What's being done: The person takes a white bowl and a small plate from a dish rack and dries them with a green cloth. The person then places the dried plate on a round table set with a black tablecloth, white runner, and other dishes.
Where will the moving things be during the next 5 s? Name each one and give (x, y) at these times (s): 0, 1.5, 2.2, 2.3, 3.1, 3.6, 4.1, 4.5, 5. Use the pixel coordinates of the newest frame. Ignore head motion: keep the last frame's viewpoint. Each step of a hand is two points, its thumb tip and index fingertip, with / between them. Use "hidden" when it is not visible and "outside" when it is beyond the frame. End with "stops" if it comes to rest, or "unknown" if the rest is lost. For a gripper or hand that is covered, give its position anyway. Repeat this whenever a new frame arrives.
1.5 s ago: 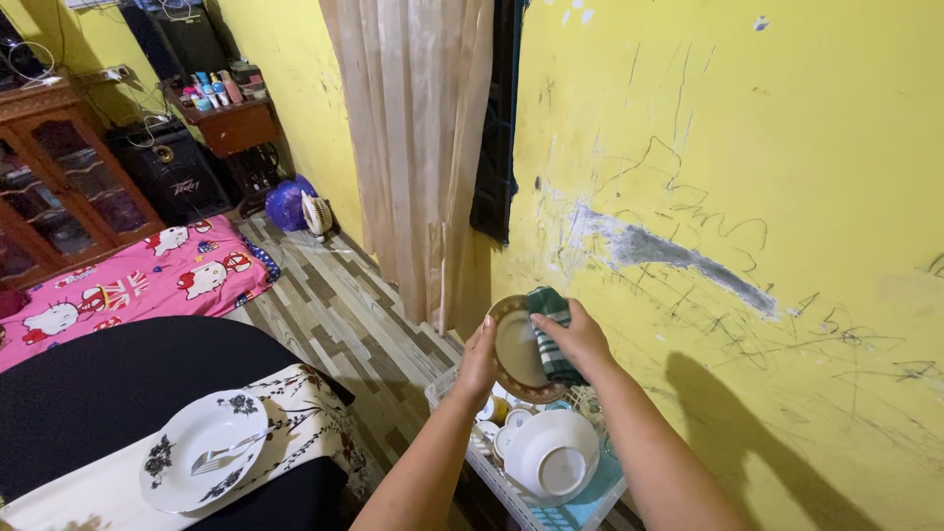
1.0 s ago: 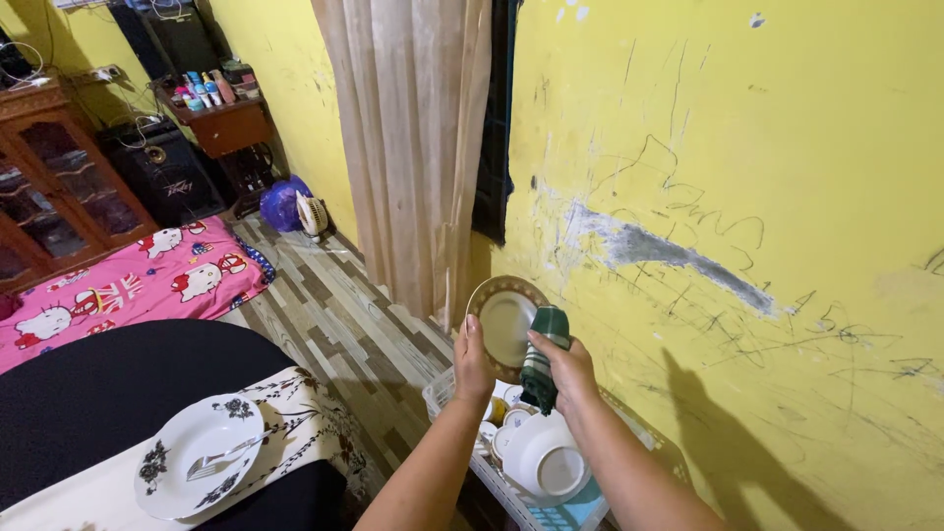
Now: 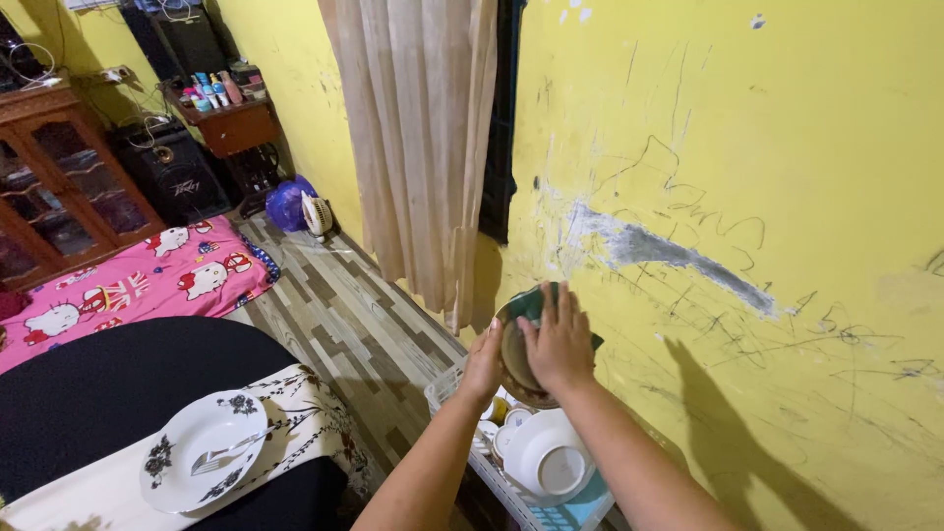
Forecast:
small brown-rimmed plate: (537, 351) (517, 350) (523, 355) (525, 352) (521, 346) (523, 357) (524, 353) (524, 343) (520, 337)
green checked cloth: (533, 313) (556, 349) (560, 339) (562, 340) (559, 337) (558, 339) (560, 337) (562, 337) (523, 319)
left hand: (499, 322)/(515, 324) (472, 316)/(487, 324) (477, 304)/(504, 319) (476, 308)/(498, 316) (476, 306)/(495, 321) (484, 304)/(504, 320) (485, 299)/(515, 320) (478, 305)/(503, 309) (474, 305)/(491, 308)
right hand: (518, 316)/(545, 281) (526, 341)/(551, 334) (532, 336)/(551, 320) (534, 331)/(555, 320) (533, 326)/(554, 321) (534, 330)/(552, 322) (535, 330)/(553, 320) (533, 325)/(556, 321) (512, 332)/(525, 295)

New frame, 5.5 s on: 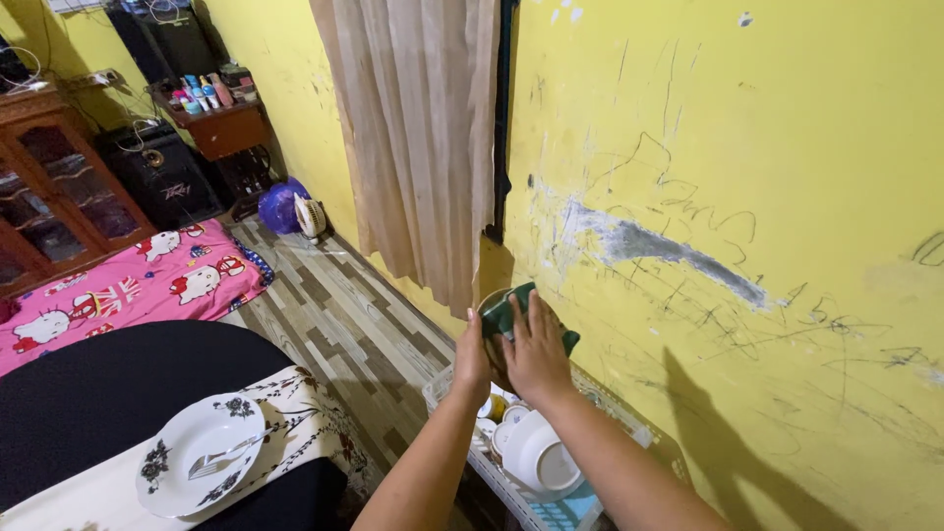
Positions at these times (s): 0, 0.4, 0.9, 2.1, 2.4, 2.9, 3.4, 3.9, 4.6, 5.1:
green checked cloth: (510, 316) (527, 311) (560, 340) (528, 327) (519, 327) (527, 325) (552, 349) (553, 349) (558, 342) (513, 329)
left hand: (467, 311)/(487, 319) (471, 312)/(496, 319) (473, 298)/(499, 312) (485, 307)/(500, 319) (486, 312)/(505, 328) (473, 313)/(494, 330) (465, 308)/(484, 318) (461, 310)/(476, 313) (475, 310)/(492, 327) (473, 312)/(489, 315)
right hand: (502, 337)/(512, 297) (519, 319)/(544, 285) (541, 336)/(558, 320) (523, 347)/(540, 309) (513, 347)/(525, 304) (524, 347)/(536, 305) (530, 345)/(552, 319) (531, 340)/(551, 329) (540, 332)/(558, 322) (512, 356)/(514, 315)

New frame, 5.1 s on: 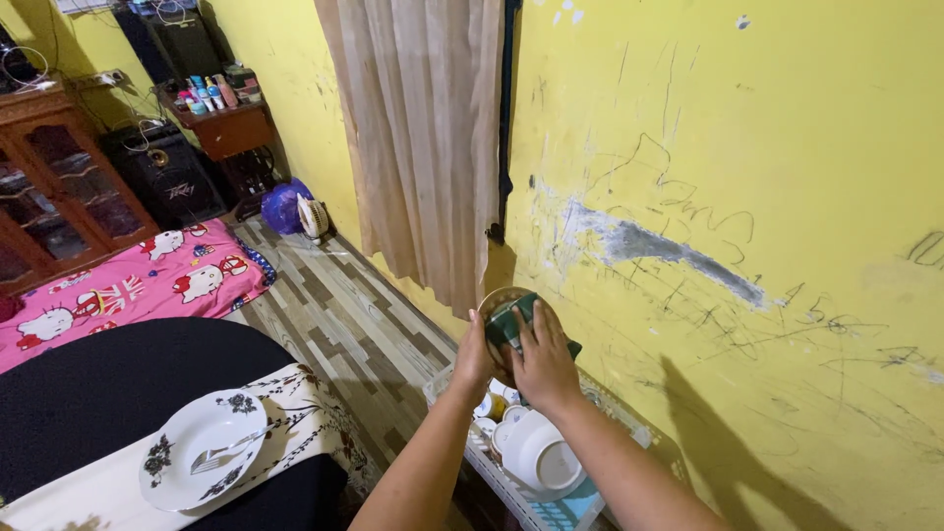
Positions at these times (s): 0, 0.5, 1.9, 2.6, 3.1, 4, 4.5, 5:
small brown-rimmed plate: (516, 338) (519, 338) (506, 336) (510, 337) (517, 339) (500, 323) (510, 341) (497, 328)
green checked cloth: (513, 323) (506, 322) (550, 338) (553, 335) (546, 324) (499, 335) (513, 317) (505, 340)
left hand: (474, 305)/(489, 309) (476, 297)/(502, 317) (461, 305)/(473, 315) (467, 304)/(489, 325) (474, 309)/(492, 326) (453, 304)/(475, 319) (468, 309)/(490, 323) (450, 308)/(472, 316)
right hand: (512, 349)/(514, 309) (502, 342)/(503, 301) (530, 328)/(551, 315) (534, 325)/(555, 313) (534, 327)/(563, 297) (501, 364)/(493, 325) (506, 336)/(512, 299) (509, 371)/(500, 330)

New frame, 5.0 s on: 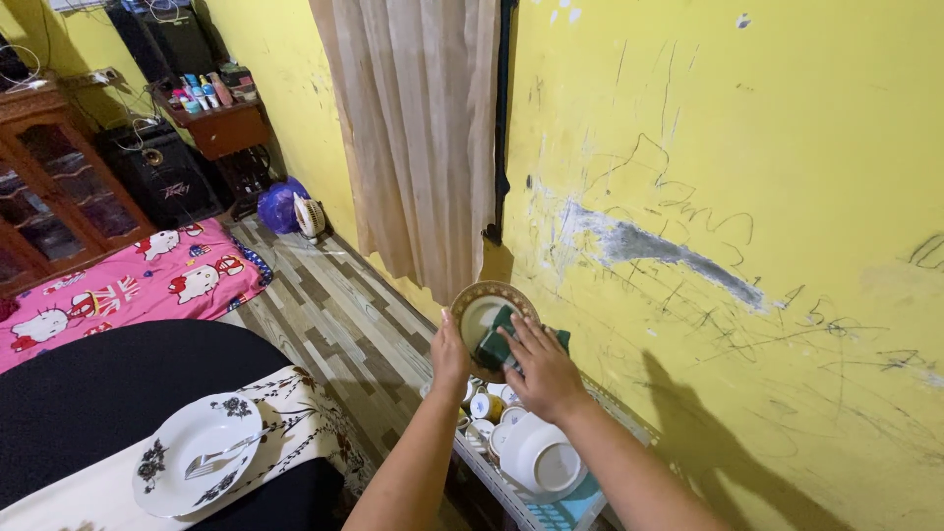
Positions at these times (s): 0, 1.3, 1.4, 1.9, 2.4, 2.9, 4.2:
small brown-rimmed plate: (494, 327) (506, 333) (501, 331) (510, 342) (494, 328) (508, 336) (519, 331)
green checked cloth: (503, 339) (498, 329) (495, 334) (521, 320) (497, 342) (543, 334) (554, 338)
left hand: (447, 308)/(469, 315) (467, 309)/(486, 323) (454, 311)/(470, 320) (474, 308)/(492, 326) (449, 306)/(473, 315) (467, 302)/(484, 314) (477, 305)/(477, 306)
right hand: (507, 371)/(498, 329) (498, 358)/(491, 314) (499, 368)/(487, 325) (517, 344)/(519, 305) (503, 373)/(491, 331) (517, 333)/(554, 294) (530, 327)/(571, 309)

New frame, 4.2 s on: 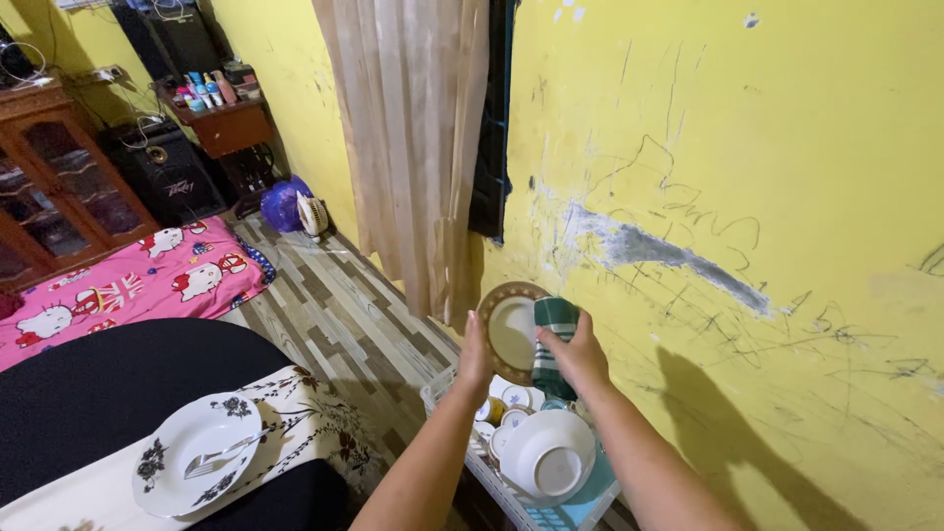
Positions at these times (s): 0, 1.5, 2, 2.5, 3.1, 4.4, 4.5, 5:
small brown-rimmed plate: (519, 333) (520, 341) (511, 345) (512, 344) (516, 353) (405, 362) (400, 369) (322, 401)
green checked cloth: (555, 341) (507, 362) (529, 347) (509, 350) (519, 339) (439, 391) (432, 391) (351, 427)
left hand: (477, 307)/(478, 307) (467, 318)/(492, 325) (460, 319)/(476, 328) (464, 319)/(486, 332) (473, 318)/(491, 327) (349, 372)/(364, 355) (344, 366)/(355, 361) (277, 418)/(285, 411)
right hand: (530, 330)/(572, 312) (501, 333)/(493, 313) (512, 340)/(517, 321) (508, 337)/(516, 315) (519, 317)/(542, 295) (434, 369)/(449, 372) (428, 374)/(443, 374) (337, 410)/(363, 406)

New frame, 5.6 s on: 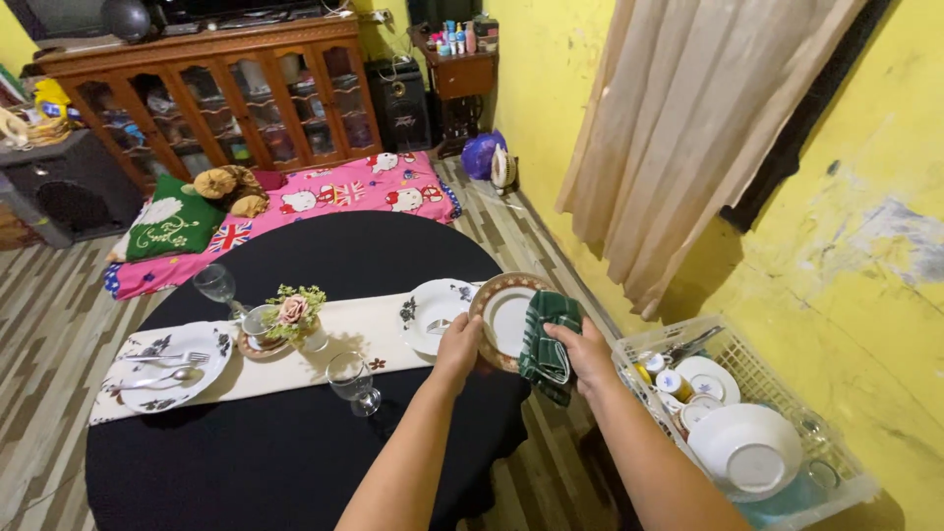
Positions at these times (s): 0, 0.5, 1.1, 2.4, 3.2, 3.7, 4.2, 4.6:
small brown-rimmed plate: (516, 323) (500, 312) (457, 308) (392, 308) (397, 325) (396, 336) stops
green checked cloth: (550, 344) (537, 334) (495, 322) (419, 325) (420, 337) (421, 348) stops
left hand: (483, 317)/(477, 317) (471, 318)/(466, 315) (422, 328)/(420, 315) (362, 323)/(358, 310) (370, 346)/(367, 334) (369, 357)/(362, 347) (374, 359)/(367, 350) (379, 363)/(372, 355)
right hand: (541, 323)/(552, 318) (531, 317)/(541, 312) (489, 311)/(497, 297) (411, 315)/(430, 293) (413, 329)/(428, 311) (413, 343)/(427, 323) stops

